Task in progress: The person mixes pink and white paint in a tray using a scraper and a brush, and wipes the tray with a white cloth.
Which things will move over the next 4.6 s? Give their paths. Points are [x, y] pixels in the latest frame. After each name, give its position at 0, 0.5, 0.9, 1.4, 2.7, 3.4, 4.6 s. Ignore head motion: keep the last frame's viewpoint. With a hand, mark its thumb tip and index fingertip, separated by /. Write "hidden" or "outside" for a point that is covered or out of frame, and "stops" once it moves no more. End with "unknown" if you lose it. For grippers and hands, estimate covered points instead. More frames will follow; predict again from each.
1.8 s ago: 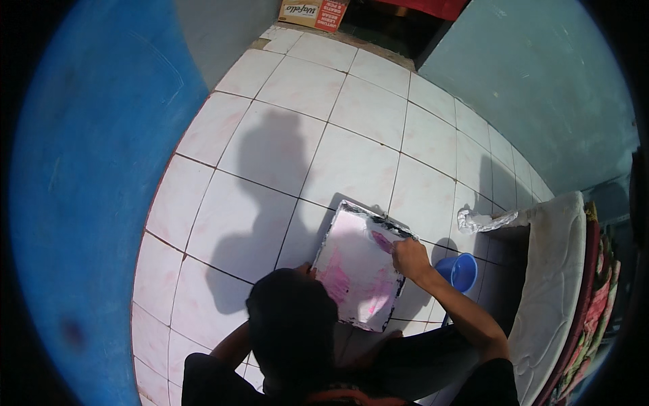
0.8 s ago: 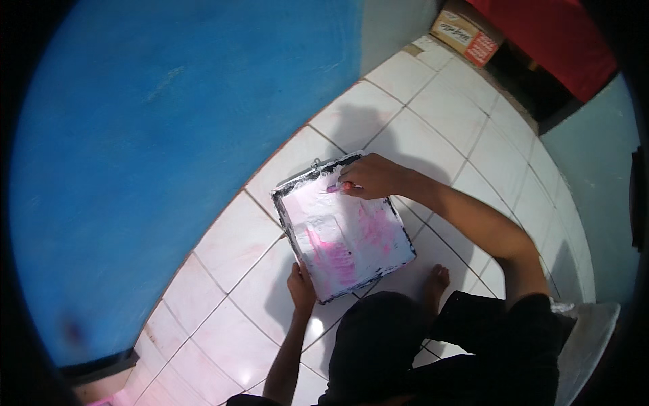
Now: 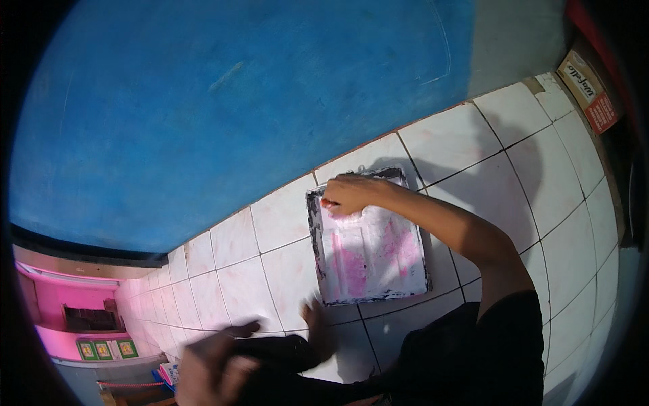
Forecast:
pink paintbrush: [327, 203] [354, 208] [349, 200] [347, 210] [364, 196] [362, 241] [373, 236]
left hand: [257, 354]/[256, 325] [347, 313]/[345, 299] [390, 330]/[384, 298] [382, 327]/[398, 305] [372, 311]/[395, 292] [351, 320]/[353, 305] [350, 316]/[389, 290]
right hand: [337, 209]/[348, 198] [362, 215]/[359, 209] [357, 213]/[354, 206] [362, 215]/[363, 208] [373, 191]/[382, 196] [373, 266]/[373, 259] [382, 232]/[388, 236]

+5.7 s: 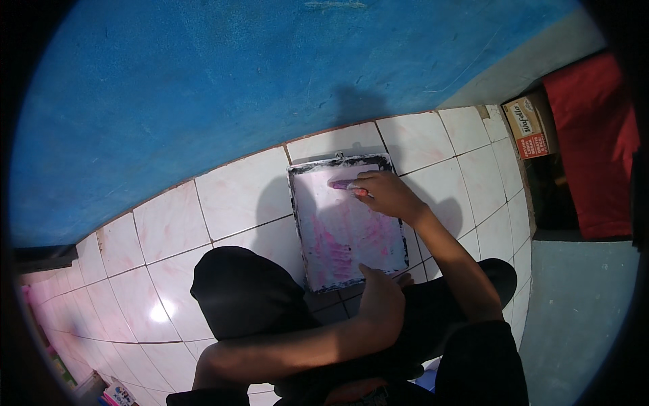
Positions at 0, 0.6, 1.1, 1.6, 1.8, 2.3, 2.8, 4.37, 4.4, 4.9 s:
pink paintbrush: [346, 186] [379, 174] [391, 179] [371, 198] [366, 200] [342, 189] [327, 205] [365, 175] [360, 175] [330, 186]
left hand: [388, 307]/[404, 273] [385, 300]/[410, 273] [392, 295]/[419, 275] [392, 308]/[405, 277] [390, 310]/[405, 275] [384, 306]/[380, 292] [384, 312]/[378, 289] [385, 304]/[380, 283] stops
right hand: [355, 196]/[354, 190] [403, 157]/[398, 162] [416, 169]/[416, 174] [393, 205]/[389, 204] [384, 217]/[382, 207] [346, 209]/[345, 199] [338, 213]/[336, 205] [367, 179]/[369, 179] [362, 179]/[364, 179] [341, 180]/[348, 185]

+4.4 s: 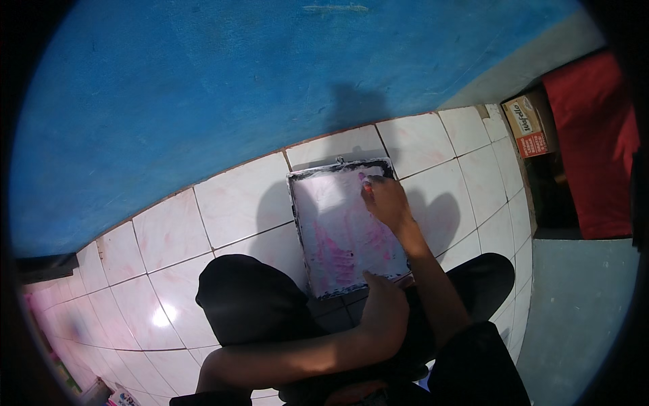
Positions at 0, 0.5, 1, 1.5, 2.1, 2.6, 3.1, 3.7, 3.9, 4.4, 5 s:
pink paintbrush: [364, 181] [335, 193] [354, 181] [326, 193] [346, 184] [328, 201] [328, 197] [347, 184] [333, 187] [362, 181] [326, 190]
right hand: [367, 186]/[369, 185] [345, 186]/[352, 192] [356, 186]/[359, 185] [337, 188]/[344, 192] [350, 188]/[354, 188] [337, 212]/[337, 207] [339, 196]/[344, 197] [349, 192]/[352, 189] [340, 189]/[345, 191] [366, 180]/[369, 181] [339, 184]/[344, 189]

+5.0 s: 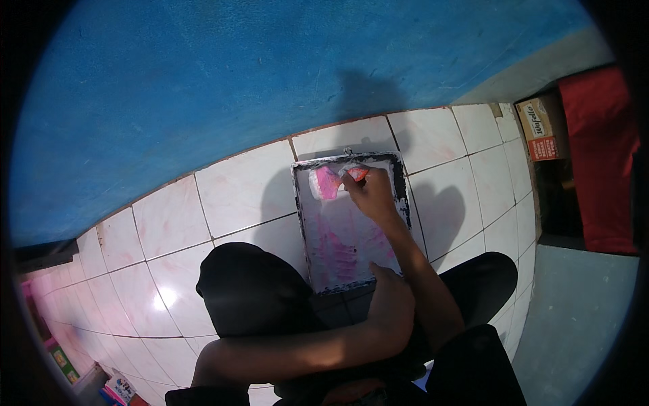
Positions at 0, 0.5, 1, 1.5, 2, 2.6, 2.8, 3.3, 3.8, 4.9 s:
paint-stained black rectangular tray: [353, 221] [353, 221] [353, 221] [353, 221] [353, 221] [353, 221] [353, 221] [353, 221] [353, 221] [329, 193]
pink paintbrush: [333, 182] [374, 179] [365, 208] [369, 227] [372, 226] [424, 209] [413, 203] [426, 211] [407, 207] [344, 160]
left hand: [394, 302]/[389, 289] [398, 305]/[392, 289] [390, 309]/[393, 284] [390, 319]/[390, 299] [394, 320]/[397, 296] [401, 324]/[423, 290] [400, 327]/[416, 291] [396, 320]/[392, 303] [333, 257]/[329, 238] [269, 206]/[266, 214]
right hand: [346, 177]/[352, 182] [371, 181]/[375, 178] [382, 225]/[380, 214] [374, 250]/[375, 242] [387, 240]/[387, 231] [452, 214]/[444, 218] [442, 213]/[438, 221] [425, 231]/[427, 233] [431, 234]/[423, 230] [352, 196]/[344, 195]

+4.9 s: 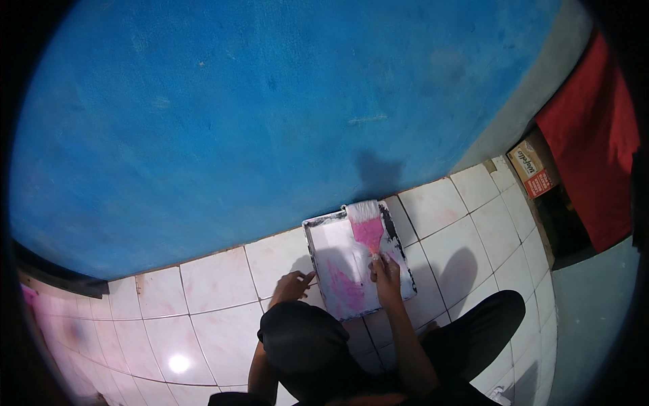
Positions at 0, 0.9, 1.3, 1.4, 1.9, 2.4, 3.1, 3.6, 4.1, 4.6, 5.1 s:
paint-stained black rectangular tray: [358, 261] [359, 262] [359, 262] [359, 262] [359, 262] [359, 262] [370, 266] [371, 267] [365, 266] stops
pink paintbrush: [368, 232] [367, 199] [363, 178] [366, 165] [395, 135] [368, 176] [422, 259] [401, 263] [382, 282] [389, 273] [378, 290]
left hand: [311, 273]/[307, 280] [359, 304]/[339, 297] [364, 302]/[343, 293] [361, 300]/[340, 290] [353, 302]/[332, 291] [343, 307]/[321, 296] [331, 275]/[326, 279] [331, 277]/[328, 281] [319, 275]/[315, 277] [311, 312]/[305, 313] [316, 320]/[310, 320]
right hand: [376, 257]/[370, 258] [374, 223]/[369, 227] [374, 202]/[371, 209] [380, 189]/[375, 197] [413, 170]/[401, 177] [378, 204]/[369, 208] [428, 280]/[423, 283] [408, 280]/[406, 284] [389, 299]/[391, 294] [400, 284]/[405, 283] [386, 293]/[397, 292]

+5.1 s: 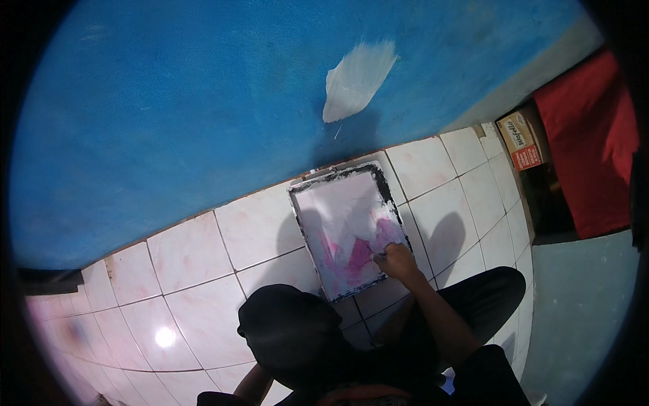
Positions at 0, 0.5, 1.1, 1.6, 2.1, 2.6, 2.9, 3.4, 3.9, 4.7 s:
pink paintbrush: [364, 254] [366, 242] [361, 192] [339, 188] [363, 184] [380, 214] [377, 224] [379, 231] [379, 230] [368, 240]
left hand: [298, 289]/[291, 290] [302, 288]/[294, 288] [301, 296]/[294, 297] [305, 302]/[297, 302] [303, 304]/[296, 305] [307, 307]/[300, 307] stops
right hand: [373, 257]/[384, 256] [377, 244]/[387, 241] [371, 189]/[377, 186] [347, 186]/[348, 182] [386, 169]/[392, 173] [401, 221]/[401, 226] [400, 225]/[402, 225] [399, 231]/[401, 229] [405, 235]/[404, 230] [392, 244]/[392, 240]

